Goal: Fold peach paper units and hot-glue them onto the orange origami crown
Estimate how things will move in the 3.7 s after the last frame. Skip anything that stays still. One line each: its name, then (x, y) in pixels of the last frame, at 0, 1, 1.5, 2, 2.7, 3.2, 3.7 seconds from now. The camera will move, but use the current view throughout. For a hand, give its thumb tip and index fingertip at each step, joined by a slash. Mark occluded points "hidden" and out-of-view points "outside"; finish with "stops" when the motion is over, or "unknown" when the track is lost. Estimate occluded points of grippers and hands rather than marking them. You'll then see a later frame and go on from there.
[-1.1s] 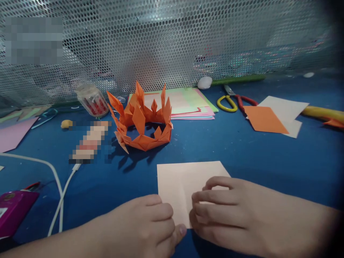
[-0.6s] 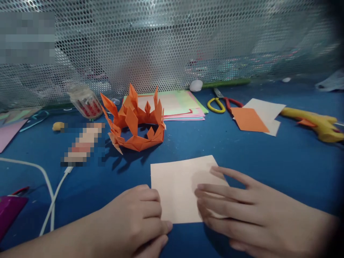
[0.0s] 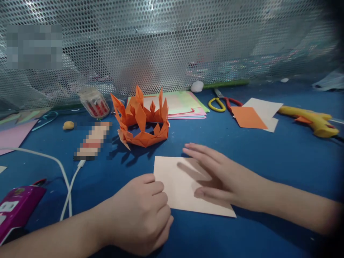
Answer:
peach paper sheet: (189, 186) (206, 185) (187, 205) (185, 205) (183, 203) (183, 195) (184, 195)
left hand: (171, 209)/(160, 219) (178, 186)/(168, 188) (169, 173)/(164, 159) (166, 179)/(171, 165) (168, 184)/(173, 172) (181, 207)/(172, 169) (179, 206)/(176, 177)
right hand: (201, 188)/(184, 155) (216, 179)/(187, 149) (200, 161)/(189, 150) (204, 169)/(191, 169) (205, 169)/(193, 175) (203, 165)/(197, 165) (205, 166)/(198, 169)

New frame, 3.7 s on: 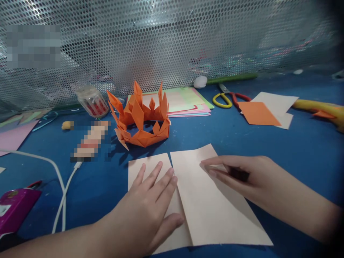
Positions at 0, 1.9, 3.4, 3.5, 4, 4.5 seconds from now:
peach paper sheet: (185, 201) (184, 194) (157, 187) (158, 187) (178, 206) (179, 202)
peach paper half-sheet: hidden hidden (217, 151) (216, 140) (221, 131) (223, 132)
left hand: (179, 215)/(177, 180) (177, 218)/(187, 204) (192, 254)/(197, 228) (191, 253)/(199, 229) outside/(184, 214) (176, 222)/(196, 200)

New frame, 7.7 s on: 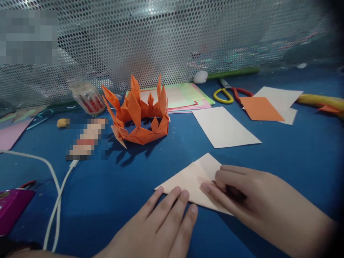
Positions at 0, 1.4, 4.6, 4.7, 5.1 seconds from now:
peach paper sheet: (198, 184) (198, 184) (211, 191) (222, 202) (205, 207)
left hand: (195, 246)/(193, 209) (182, 243)/(172, 198) (171, 193)/(174, 177) (161, 182)/(162, 149) (175, 209)/(194, 183)
right hand: (205, 181)/(230, 203) (200, 180)/(230, 203) (231, 172)/(212, 175) (226, 162)/(209, 163) (217, 188)/(202, 192)

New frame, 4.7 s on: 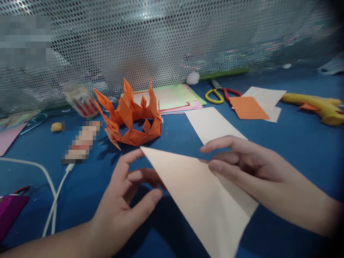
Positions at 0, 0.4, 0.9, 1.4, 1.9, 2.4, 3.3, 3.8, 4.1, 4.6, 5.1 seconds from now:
peach paper sheet: (204, 197) (192, 202) (184, 179) (179, 176) (181, 176) (183, 177) (183, 177) (182, 178) (181, 178) (176, 178) (176, 179)
left hand: (150, 181)/(150, 150) (165, 207)/(182, 181) (162, 191)/(177, 179) (152, 192)/(180, 189) (154, 201)/(181, 192) (156, 200)/(182, 194) (157, 201)/(182, 194) (158, 199)/(180, 193) (163, 189)/(174, 188) (161, 186)/(169, 192) (153, 189)/(171, 201)
right hand: (207, 159)/(196, 161) (199, 184)/(190, 189) (200, 188)/(204, 200) (194, 175)/(185, 172) (205, 176)/(204, 185) (204, 180)/(201, 187) (198, 177)/(194, 178) (201, 180)/(197, 190) (205, 177)/(193, 195) (213, 181)/(186, 195) (211, 187)/(181, 192)

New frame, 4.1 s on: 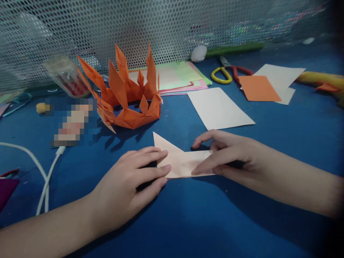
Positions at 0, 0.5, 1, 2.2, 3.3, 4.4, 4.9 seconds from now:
peach paper sheet: (180, 162) (175, 162) (174, 162) (180, 161) (174, 162) (195, 232) (199, 234)
left hand: (160, 173)/(172, 172) (158, 169)/(166, 176) (149, 173)/(168, 185) (157, 185)/(180, 182) (143, 175)/(149, 192) (182, 192)/(188, 193) (181, 187)/(190, 198)
right hand: (207, 161)/(192, 179) (216, 165)/(184, 179) (213, 170)/(179, 175) (252, 162)/(210, 179) (202, 177)/(199, 182) (188, 200)/(187, 191) (194, 186)/(197, 189)

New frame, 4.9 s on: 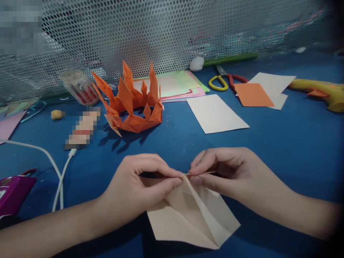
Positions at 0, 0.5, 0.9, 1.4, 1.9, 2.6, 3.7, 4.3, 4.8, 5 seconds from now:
peach paper sheet: (192, 214) (190, 216) (190, 217) (190, 217) (189, 211) (186, 200) (182, 193) (185, 172) (185, 177) (187, 185)
left hand: (179, 179)/(186, 186) (179, 181)/(187, 185) (179, 180)/(185, 187) (189, 192)/(193, 188) (190, 193)/(191, 191) (183, 179)/(175, 188) (180, 173)/(172, 183) (151, 135)/(161, 139) (181, 186)/(183, 186) (188, 191)/(191, 192)
right hand: (189, 177)/(192, 180) (191, 183)/(189, 185) (189, 182)/(189, 184) (188, 183)/(188, 181) (189, 179)/(188, 177) (191, 172)/(195, 179) (188, 174)/(194, 184) (186, 170)/(186, 166) (188, 185)/(196, 195) (187, 186)/(183, 194)

